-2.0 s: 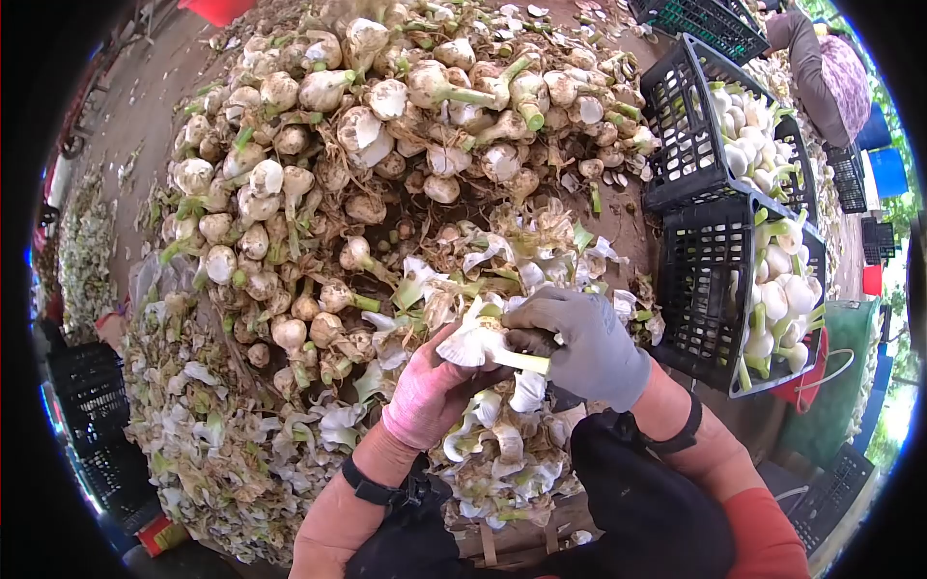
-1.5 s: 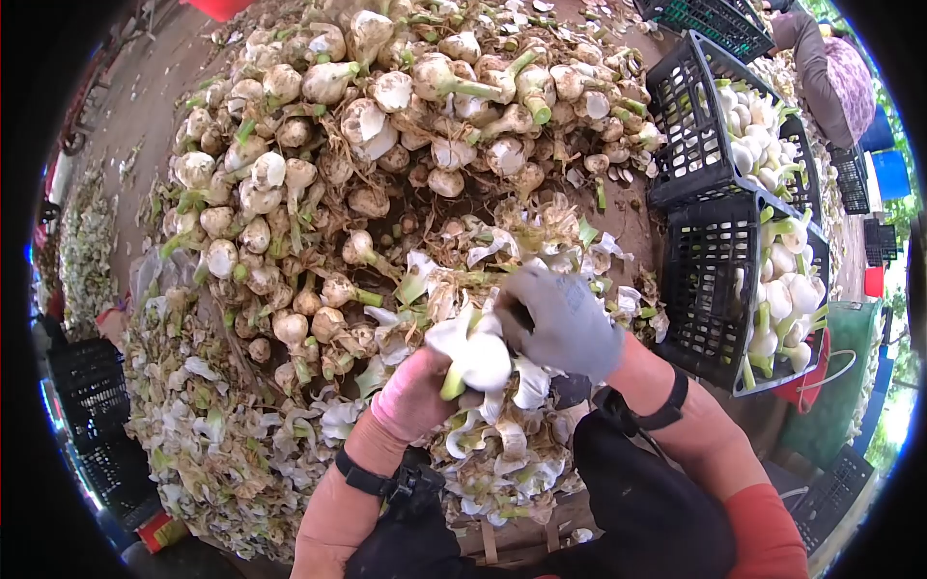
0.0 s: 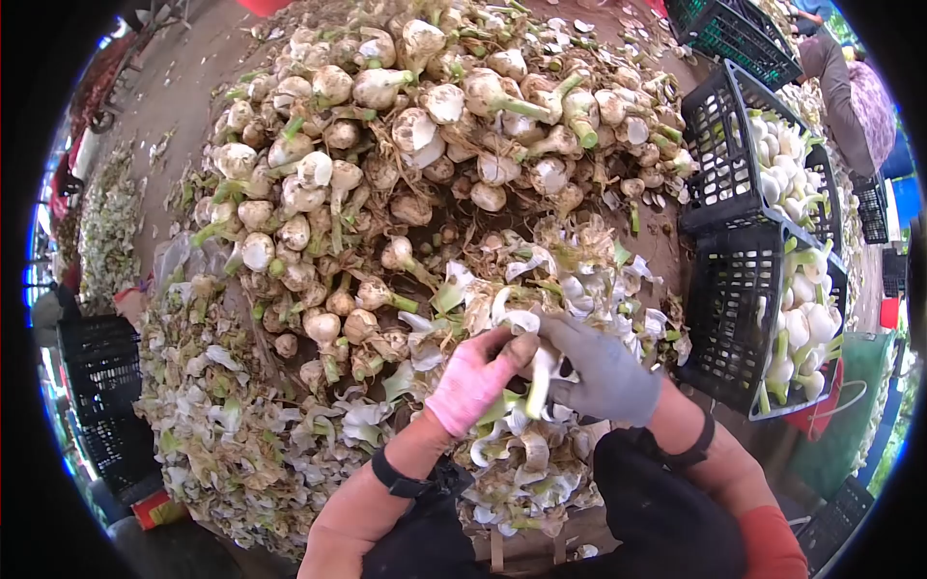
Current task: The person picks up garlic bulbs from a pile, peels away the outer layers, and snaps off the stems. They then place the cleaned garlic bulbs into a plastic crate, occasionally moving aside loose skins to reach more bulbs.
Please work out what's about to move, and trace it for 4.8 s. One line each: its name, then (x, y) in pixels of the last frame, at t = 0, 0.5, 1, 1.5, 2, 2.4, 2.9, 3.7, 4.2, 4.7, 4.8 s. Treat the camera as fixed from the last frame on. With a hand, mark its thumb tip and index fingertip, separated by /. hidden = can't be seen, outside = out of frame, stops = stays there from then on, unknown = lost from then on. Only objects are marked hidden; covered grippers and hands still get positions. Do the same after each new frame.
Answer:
garlic bulb with stem: (533, 352) (789, 176) hidden hidden hidden hidden hidden hidden hidden hidden hidden
garlic bulb with stem: (397, 255) (393, 247) (523, 307) (528, 333) (532, 329) (497, 329) (548, 367) (537, 361) (529, 359) (810, 291) hidden
garlic bulb with stem: (372, 295) (372, 295) (372, 295) (372, 295) (372, 295) (372, 295) (372, 295) (372, 295) (372, 295) (403, 289) (442, 299)
left hand: (534, 343)/(535, 346) (398, 281)/(411, 245) (530, 345)/(510, 283) (528, 360)/(517, 310) (541, 362)/(514, 305) (464, 292)/(515, 309) (553, 402)/(545, 340) (516, 363)/(528, 320) (529, 360)/(515, 337) (407, 299)/(403, 273) (456, 308)/(441, 275)
right hand: (546, 385)/(528, 319) (797, 194)/(775, 161) (534, 299)/(531, 267) (531, 315)/(524, 287) (554, 318)/(545, 298) (560, 343)/(547, 311) (582, 296)/(569, 269) (559, 344)/(550, 333) (539, 385)/(522, 330) (813, 313)/(800, 259) (684, 284)/(669, 248)

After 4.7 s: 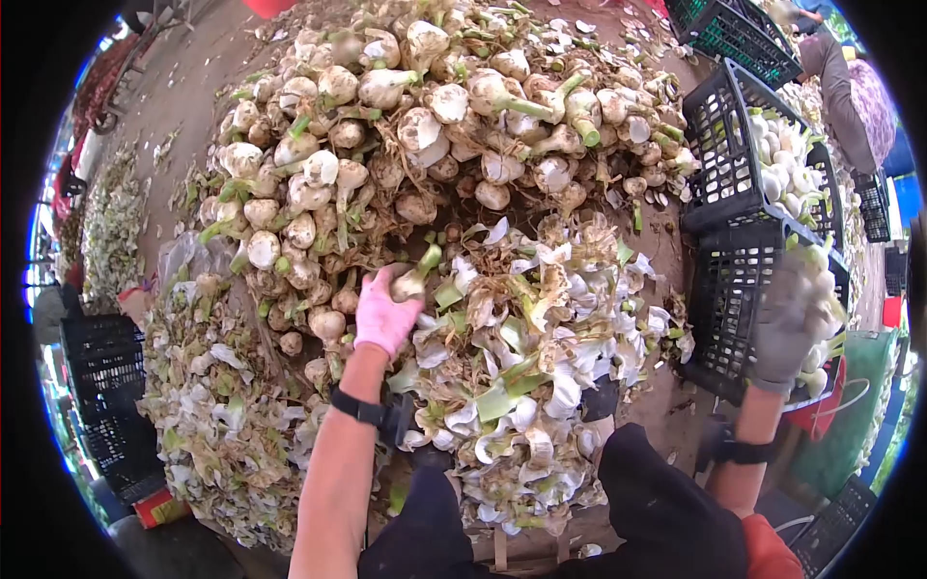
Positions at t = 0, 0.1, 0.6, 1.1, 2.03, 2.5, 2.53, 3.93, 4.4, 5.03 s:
garlic bulb with stem: (408, 287) (447, 295) (533, 325) (525, 349) (614, 312) hidden hidden hidden hidden hidden
garlic bulb with stem: (372, 319) (372, 319) (372, 319) (372, 319) (372, 319) (411, 318) (422, 318) (515, 322) (510, 345) (516, 330)
left hand: (412, 297)/(408, 271) (461, 304)/(446, 272) (546, 349)/(522, 298) (483, 308)/(539, 326) (482, 348)/(476, 309) (385, 334)/(390, 304) (399, 333)/(404, 303) (521, 345)/(498, 291) (499, 350)/(509, 308) (540, 364)/(502, 299)
right hand: (814, 308)/(801, 255) (686, 279)/(671, 244) (536, 306)/(533, 274) (553, 324)/(546, 305) (651, 312)/(628, 284) (716, 287)/(733, 237) (684, 299)/(694, 247) (562, 322)/(542, 296) (564, 335)/(543, 312) (548, 336)/(549, 316)

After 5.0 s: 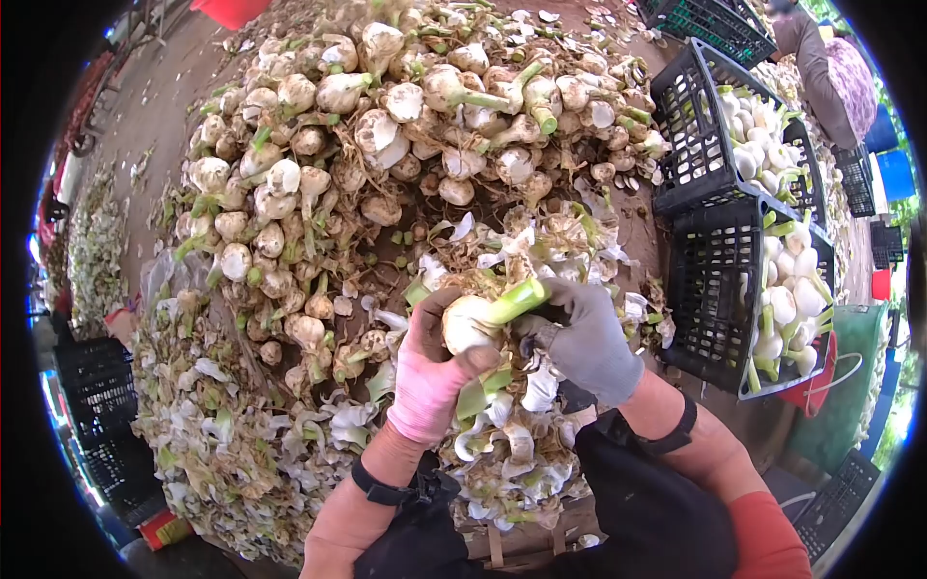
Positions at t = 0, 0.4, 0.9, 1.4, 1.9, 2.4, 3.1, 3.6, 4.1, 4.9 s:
garlic bulb with stem: (471, 326) (480, 337) (492, 351) (490, 359) (486, 380) (486, 369) (491, 383) (680, 283) hidden hidden
garlic bulb with stem: (304, 330) (304, 330) (304, 330) (304, 330) (304, 330) (304, 330) (304, 330) (318, 320) (338, 306) (459, 333)
left hand: (500, 359)/(462, 295) (474, 361)/(477, 309) (479, 372)/(494, 318) (476, 362)/(497, 330) (476, 398)/(506, 354) (511, 391)/(502, 347) (518, 420)/(504, 365) (349, 336)/(321, 306) (351, 325)/(318, 307) (490, 361)/(452, 303)
right hand: (510, 330)/(510, 309) (528, 317)/(520, 309) (558, 286)/(542, 261) (531, 350)/(525, 340) (563, 298)/(552, 293) (526, 370)/(512, 351) (551, 301)/(541, 288) (735, 300)/(684, 259) (606, 308)/(590, 306) (486, 296)/(473, 283)

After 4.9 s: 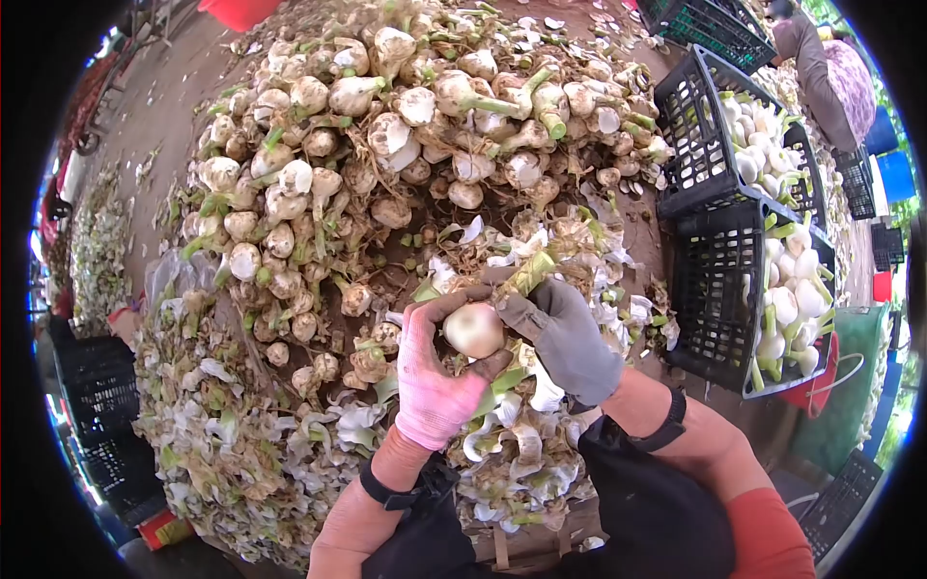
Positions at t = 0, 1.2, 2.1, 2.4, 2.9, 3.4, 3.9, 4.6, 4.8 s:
garlic bulb with stem: (474, 330) (526, 363) (525, 390) (500, 350) (817, 276) hidden hidden hidden hidden
garlic bulb with stem: (369, 363) (369, 363) (369, 363) (369, 363) (370, 362) (482, 332) (488, 345) (474, 338) (474, 350)
left hand: (503, 359)/(466, 301) (526, 398)/(517, 332) (510, 394)/(532, 344) (517, 355)/(491, 332) (385, 378)/(358, 351) (510, 357)/(482, 299) (517, 375)/(490, 309) (454, 330)/(489, 321) (506, 367)/(481, 317)
right hand: (501, 294)/(487, 281) (560, 293)/(541, 262) (552, 297)/(555, 289) (536, 367)/(519, 309) (814, 291)/(803, 242) (491, 330)/(495, 295) (522, 324)/(516, 320) (531, 339)/(515, 329) (534, 352)/(519, 332)

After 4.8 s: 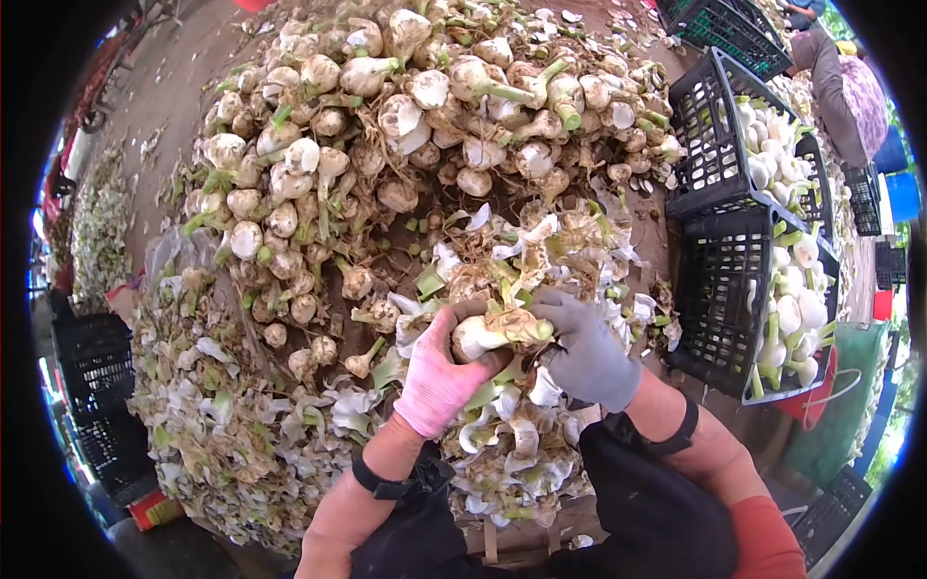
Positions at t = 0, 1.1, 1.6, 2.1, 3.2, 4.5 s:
garlic bulb with stem: (479, 339) (509, 361) (506, 368) (509, 384) hidden hidden
garlic bulb with stem: (356, 282) (356, 282) (356, 282) (356, 282) (406, 278) (483, 329)
left hand: (509, 359)/(486, 306) (500, 375)/(516, 331) (496, 374)/(512, 326) (512, 394)/(508, 333) (418, 298)/(399, 271) (505, 356)/(488, 307)
right hand: (538, 345)/(524, 323) (539, 339)/(534, 330) (556, 344)/(534, 320) (547, 346)/(530, 335) (652, 277)/(643, 251) (528, 331)/(518, 325)

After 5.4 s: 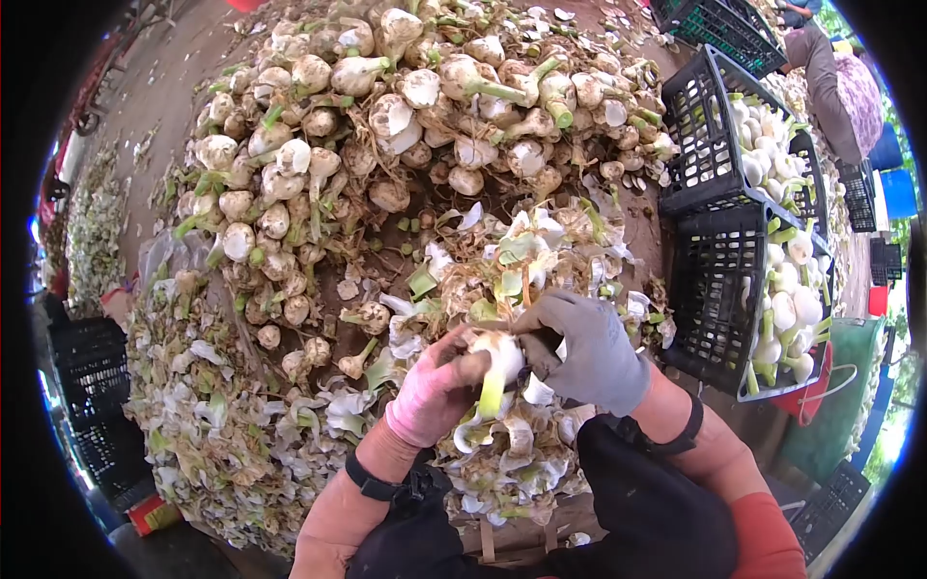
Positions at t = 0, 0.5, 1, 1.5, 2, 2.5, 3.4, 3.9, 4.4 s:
garlic bulb with stem: (374, 317) (374, 317) (391, 317) (484, 334) (486, 337) (489, 333) (475, 348) (491, 363) (494, 349)
left hand: (475, 359)/(493, 324) (496, 346)/(488, 321) (376, 318)/(377, 300) (502, 362)/(469, 300) (499, 367)/(476, 307) (499, 362)/(477, 303) (485, 351)/(492, 321) (514, 382)/(500, 325) (509, 379)/(495, 318)
right hand: (535, 337)/(529, 328) (526, 369)/(491, 317) (620, 241)/(607, 216) (484, 319)/(496, 319) (506, 318)/(507, 322) (506, 321)/(507, 311) (517, 353)/(509, 335) (584, 272)/(578, 252) (530, 353)/(510, 327)

